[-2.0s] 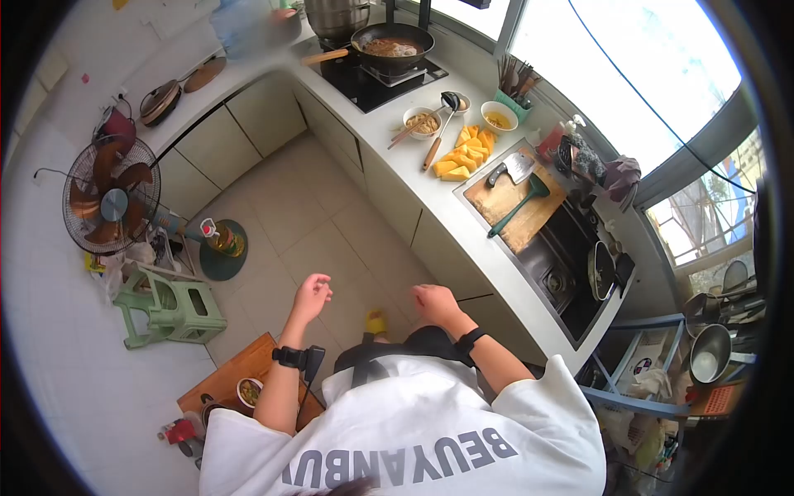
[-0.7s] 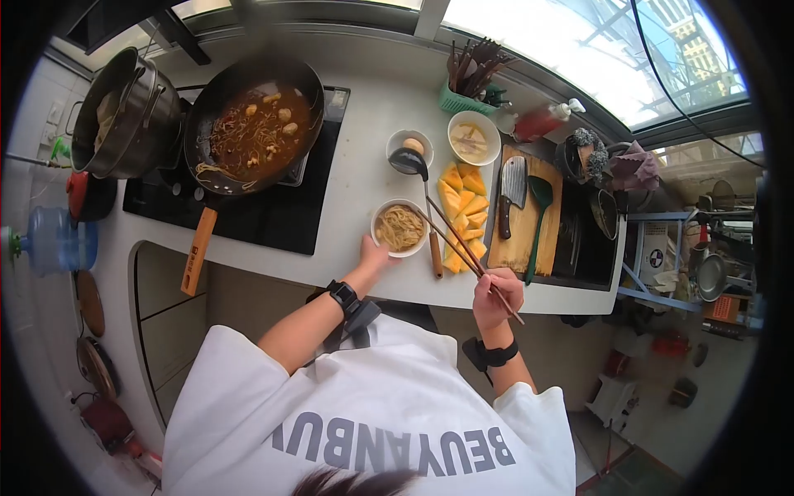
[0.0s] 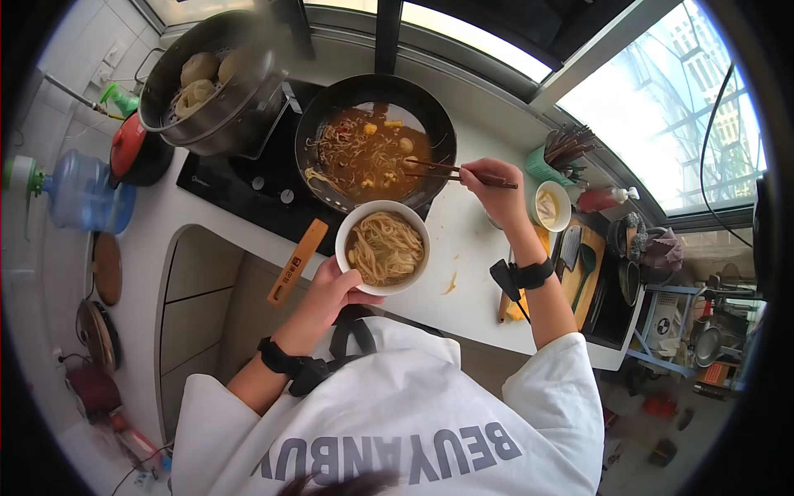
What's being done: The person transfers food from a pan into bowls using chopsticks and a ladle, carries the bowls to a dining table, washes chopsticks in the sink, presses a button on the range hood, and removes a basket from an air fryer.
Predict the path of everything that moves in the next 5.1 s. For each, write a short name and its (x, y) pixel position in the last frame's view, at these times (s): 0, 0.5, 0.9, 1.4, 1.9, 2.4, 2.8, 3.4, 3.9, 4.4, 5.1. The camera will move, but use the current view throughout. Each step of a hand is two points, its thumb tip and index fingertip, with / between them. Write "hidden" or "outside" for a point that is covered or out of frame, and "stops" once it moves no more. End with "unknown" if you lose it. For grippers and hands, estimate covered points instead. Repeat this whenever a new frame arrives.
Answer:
white bowl of noodles: (383, 247) (264, 230) (232, 225) (237, 224) (236, 227) (236, 224) (239, 226) (245, 230) (274, 204) (329, 174) (349, 172)
pair of long brown chopsticks: (460, 174) (382, 159) (373, 169) (416, 175) (363, 146) (372, 148) (360, 143) (364, 140) (424, 128) (481, 72) (448, 168)
clump of noodles: hidden hidden hidden hidden hidden hidden hidden (337, 153) (366, 123) (396, 56) (343, 167)
left hand: (364, 274)/(374, 254) (237, 257)/(255, 238) (212, 256)/(225, 230) (211, 254)/(226, 227) (210, 258)/(223, 232) (213, 253)/(226, 230) (215, 257)/(227, 234) (220, 259)/(236, 235) (244, 227)/(258, 215) (299, 190)/(310, 184) (313, 190)/(324, 185)
right hand: (468, 169)/(467, 169) (401, 156)/(398, 154) (387, 176)/(384, 170) (429, 181)/(430, 171) (381, 136)/(382, 143) (391, 139)/(389, 142) (374, 140)/(374, 141) (397, 114)/(384, 136) (468, 121)/(451, 126) (535, 79)/(518, 80) (521, 144)/(502, 160)

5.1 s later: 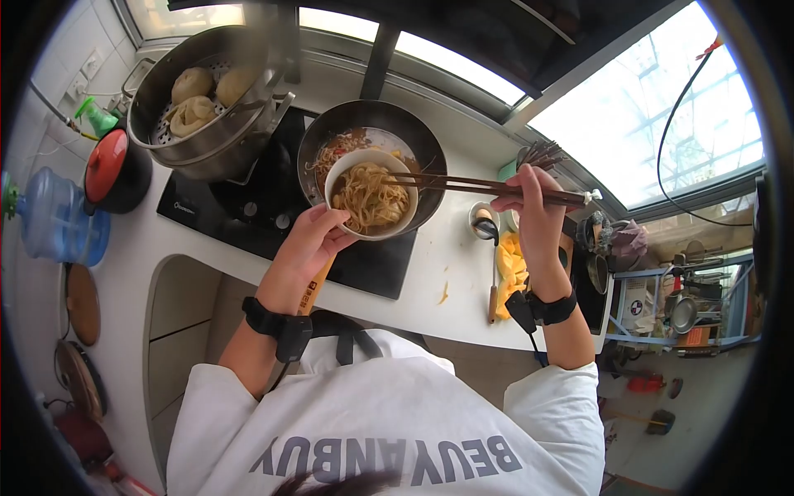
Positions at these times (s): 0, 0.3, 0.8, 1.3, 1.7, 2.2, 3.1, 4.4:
white bowl of noodles: (371, 193) (376, 206) (411, 245) (364, 268) (320, 266) (333, 255) (407, 247) outside
pair of long brown chopsticks: (486, 187) (486, 219) (520, 258) (456, 166) (416, 146) (449, 181) (498, 287) outside
yellow dumpling-shaped food piece: (390, 152) (390, 152) (390, 152) (390, 152) (390, 152) (415, 161) (410, 239) (483, 491)
left hand: (344, 211)/(351, 206) (350, 224)/(356, 214) (386, 259)/(387, 246) (341, 292)/(342, 269) (300, 294)/(301, 274) (311, 281)/(315, 262) (386, 265)/(386, 249) (490, 491)/(486, 490)
right hand: (533, 167)/(516, 179) (529, 200)/(514, 213) (561, 267)/(551, 268) (457, 166)/(457, 163) (406, 140)/(412, 142) (440, 186)/(450, 184) (523, 299)/(509, 304) outside

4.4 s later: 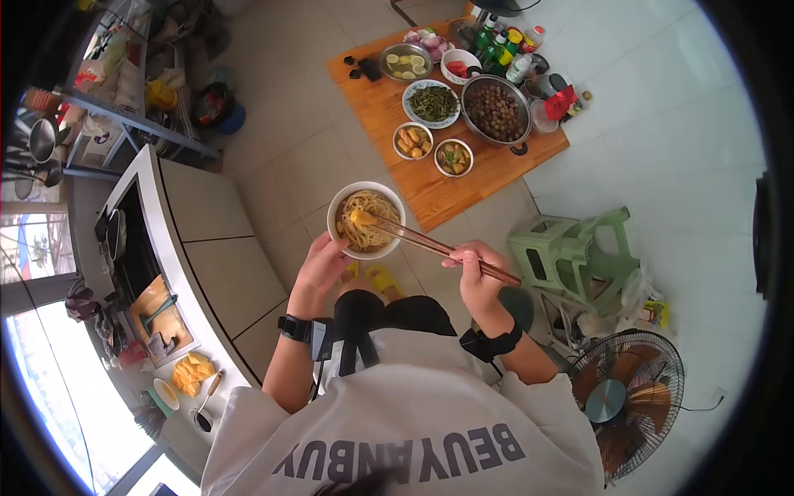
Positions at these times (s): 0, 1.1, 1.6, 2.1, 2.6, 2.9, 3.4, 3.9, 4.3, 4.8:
white bowl of noodles: (367, 219) (356, 123) (306, 197) (304, 438) outside outside outside outside outside outside
pair of long brown chopsticks: (443, 249) (450, 134) (427, 146) (252, 341) outside outside outside outside outside outside
yellow dumpling-shaped food piece: (361, 218) (425, 138) hidden hidden hidden hidden hidden hidden hidden hidden
left hand: (344, 239)/(351, 228) (340, 131)/(345, 126) (293, 222)/(296, 209) (322, 456)/(312, 442) outside outside outside outside outside outside
right hand: (461, 252)/(451, 260) (454, 128)/(450, 134) (441, 139)/(435, 143) (252, 329)/(252, 324) outside outside outside outside outside outside

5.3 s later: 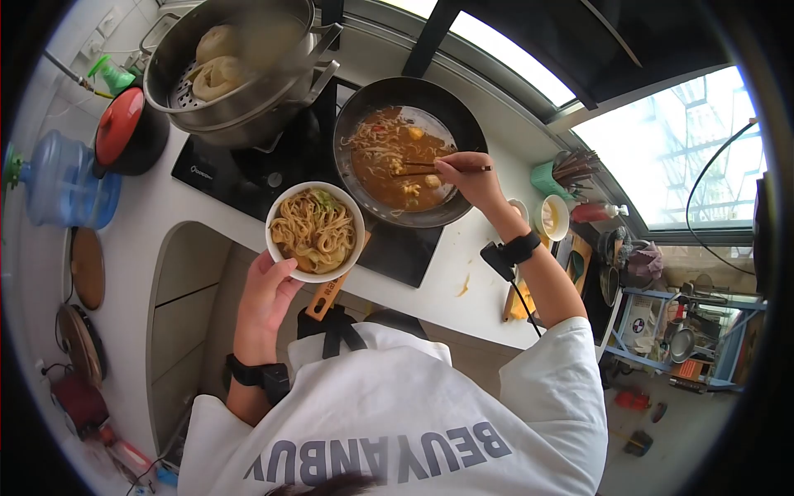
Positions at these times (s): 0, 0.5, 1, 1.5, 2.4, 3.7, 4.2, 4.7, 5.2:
white bowl of noodles: (315, 232) (322, 234) (354, 229) (376, 226) (464, 228) (453, 489) (456, 484) (458, 478) (471, 469)
pair of long brown chopsticks: (440, 167) (461, 168) (506, 192) (513, 186) (541, 312) outside outside outside (436, 495)
ragged pale yellow food piece: (396, 164) (404, 159) (462, 131) (473, 121) (515, 210) (460, 491) (450, 487) (447, 491) (444, 479)
left hand: (291, 261)/(297, 241) (298, 264)/(304, 243) (328, 253)/(334, 236) (347, 246)/(354, 232) (438, 240)/(441, 226) (459, 484)/(456, 483) (463, 480)/(459, 479) (465, 474)/(461, 473) (478, 465)/(474, 463)
right hand: (440, 165)/(438, 164) (476, 154)/(469, 164) (501, 209)/(510, 201) (508, 210)/(515, 199) (528, 356)/(542, 341) outside outside outside outside

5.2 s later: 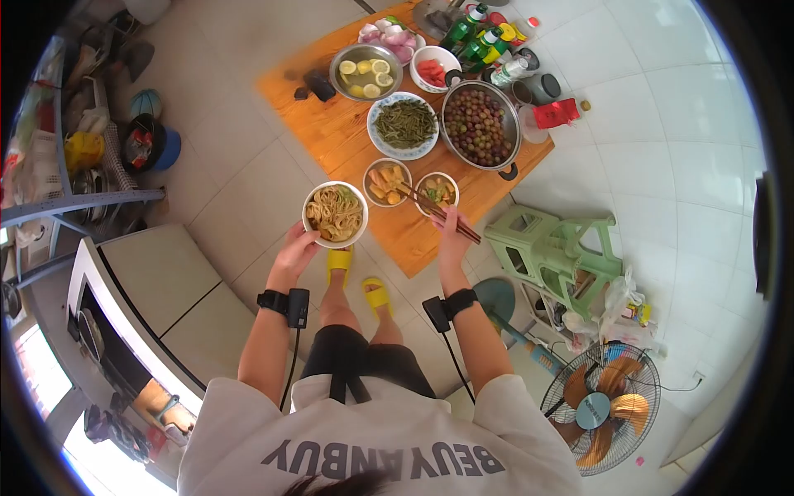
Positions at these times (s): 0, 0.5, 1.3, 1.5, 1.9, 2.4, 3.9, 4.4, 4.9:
white bowl of noodles: (335, 215) (283, 306) outside outside outside outside outside outside outside
pair of long brown chopsticks: (438, 212) (432, 216) outside outside outside outside outside outside outside
left hand: (317, 231)/(322, 216) (277, 335)/(274, 309) outside outside outside outside outside outside outside
right hand: (453, 208)/(445, 209) (440, 213)/(439, 213) outside outside outside outside outside outside outside

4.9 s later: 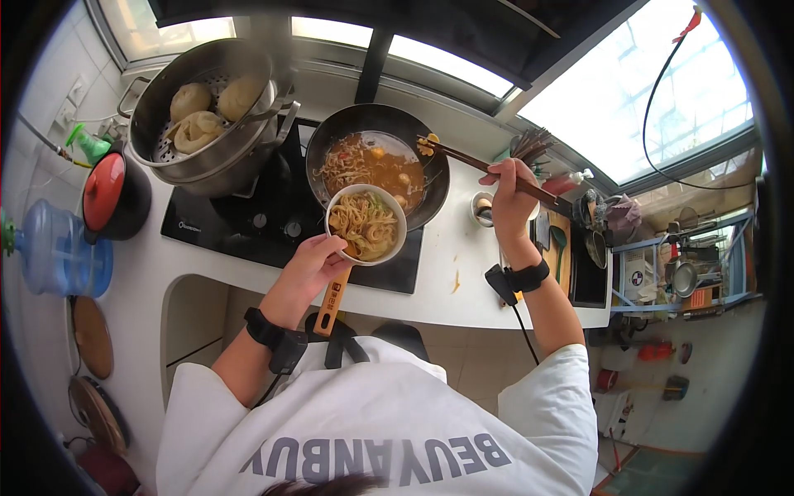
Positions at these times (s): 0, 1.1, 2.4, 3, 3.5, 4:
white bowl of noodles: (366, 224) (519, 438) (536, 475) (538, 455) (429, 372) (413, 306)
pair of long brown chopsticks: (494, 171) (528, 490) outside (536, 469) (534, 381) (533, 265)
small pale yellow food piece: (428, 144) (529, 438) hidden hidden hidden hidden
left hand: (341, 242)/(347, 237) (521, 441)/(520, 437) (548, 474)/(543, 471) (533, 462)/(534, 455) (416, 392)/(418, 379) (397, 320)/(399, 308)
right hand: (506, 160)/(493, 172) outside/(524, 495) outside (537, 474)/(535, 471) (545, 389)/(538, 384) (544, 269)/(541, 262)

